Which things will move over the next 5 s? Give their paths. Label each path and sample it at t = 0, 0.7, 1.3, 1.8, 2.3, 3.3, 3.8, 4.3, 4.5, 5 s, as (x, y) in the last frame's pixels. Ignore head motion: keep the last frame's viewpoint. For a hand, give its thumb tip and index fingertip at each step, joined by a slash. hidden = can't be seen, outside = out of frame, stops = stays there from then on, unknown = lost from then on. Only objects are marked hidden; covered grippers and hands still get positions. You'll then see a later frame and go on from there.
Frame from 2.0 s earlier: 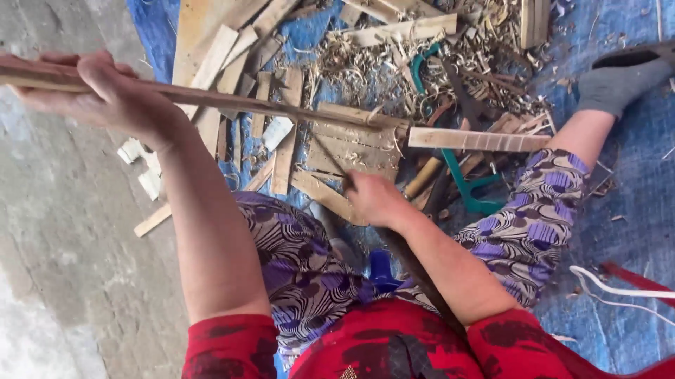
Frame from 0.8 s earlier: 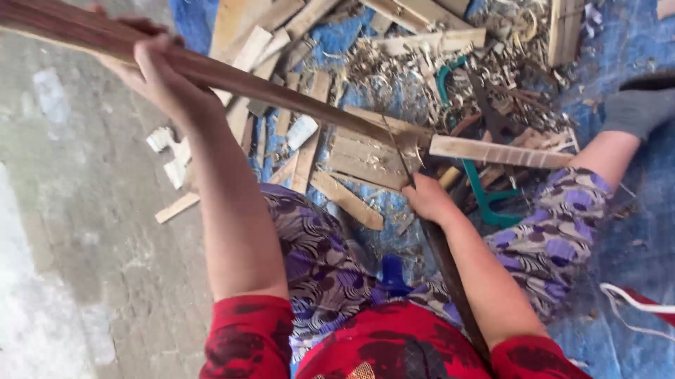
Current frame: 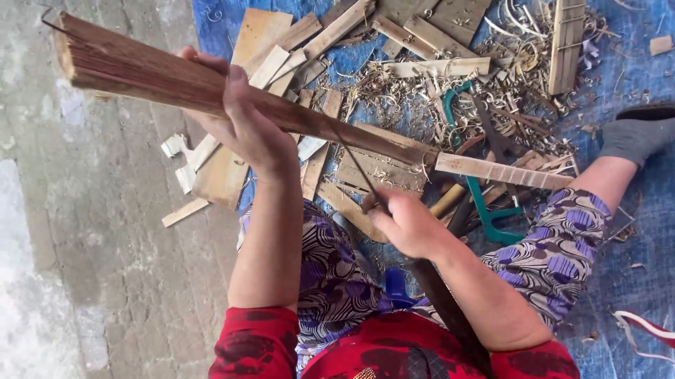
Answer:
long brown wooden plank: (258, 107) (288, 139) (328, 142) (322, 140) (325, 152) (337, 163) (300, 142) (318, 149) (317, 147) (270, 115)
long-handled hooked machete: (413, 258) (407, 224) (442, 224) (512, 236) (444, 268) (503, 269) (461, 256) (419, 232) (422, 232) (436, 239)
left hand: (237, 79)/(190, 52) (308, 151)/(266, 95) (372, 146)/(336, 116) (356, 147)/(326, 101) (359, 182)/(303, 105) (380, 183)/(342, 115) (287, 137)/(267, 86) (305, 157)/(281, 102) (300, 158)/(280, 101) (202, 93)/(212, 63)
right hand: (374, 215)/(366, 215) (382, 192)/(369, 150) (419, 178)/(420, 129) (484, 168)/(499, 105) (407, 201)/(383, 141) (457, 193)/(481, 125) (430, 177)/(412, 134) (376, 184)/(369, 140) (377, 184)/(372, 137) (400, 200)/(388, 177)

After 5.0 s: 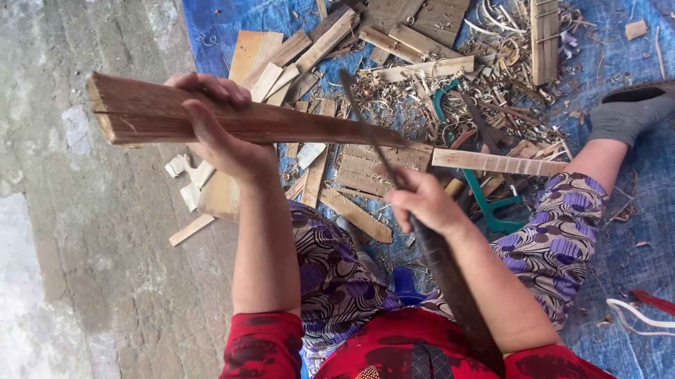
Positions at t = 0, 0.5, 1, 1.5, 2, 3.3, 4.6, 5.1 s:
long brown wooden plank: (253, 122) (228, 121) (227, 125) (232, 103) (199, 144) outside hidden hidden
long-handled hooked machete: (422, 230) (411, 222) (421, 228) (428, 226) (457, 247) (463, 267) (458, 229) (459, 249)
left hand: (186, 105)/(195, 78) (138, 109)/(159, 83) (152, 119)/(166, 86) (260, 97)/(234, 47) (62, 191)/(114, 140) (410, 195)/(395, 158) (381, 142)/(366, 102) (374, 117)/(358, 87)
right hand: (389, 196)/(375, 176) (385, 188)/(377, 187) (399, 195)/(394, 193) (400, 190)/(396, 187) (428, 211)/(430, 214) (498, 4)/(513, 7) (437, 205)/(437, 184) (452, 258)/(445, 240)

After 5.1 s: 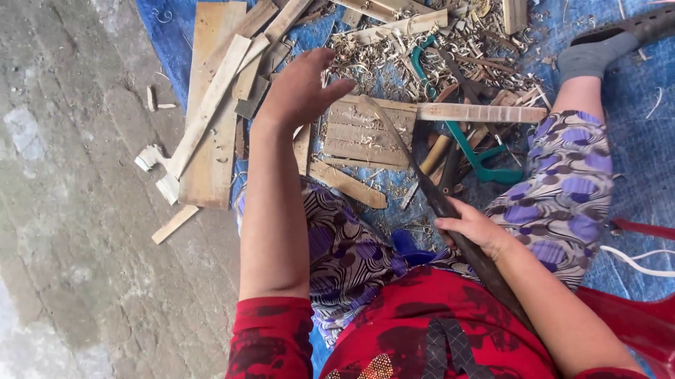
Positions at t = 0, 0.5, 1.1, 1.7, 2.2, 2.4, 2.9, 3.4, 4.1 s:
long-handled hooked machete: (447, 214) (488, 206) (554, 200) (555, 176) (557, 138) stops
pale notched wooden bar: (482, 113) (482, 113) (482, 113) (482, 113) (482, 113) (482, 113) (478, 132) (395, 94) (386, 54)
green-framed hacksaw: (447, 118) (447, 118) (447, 118) (447, 118) (447, 118) (447, 118) (447, 118) (447, 118) (458, 131)
left hand: (349, 83)/(330, 53) (362, 104)/(346, 70) (364, 119)/(350, 82) (369, 135)/(361, 96) (370, 129)/(355, 99) (372, 129)/(358, 98) (362, 133)/(349, 104) (359, 133)/(346, 103) (388, 132)/(420, 109)
right hand: (441, 224)/(432, 207) (467, 205)/(479, 181) (557, 170)/(582, 150) (539, 193)/(547, 169) (477, 155)/(492, 142) (451, 160)/(469, 134) (467, 149)/(469, 132) (398, 142)/(392, 117) (458, 171)/(471, 161)

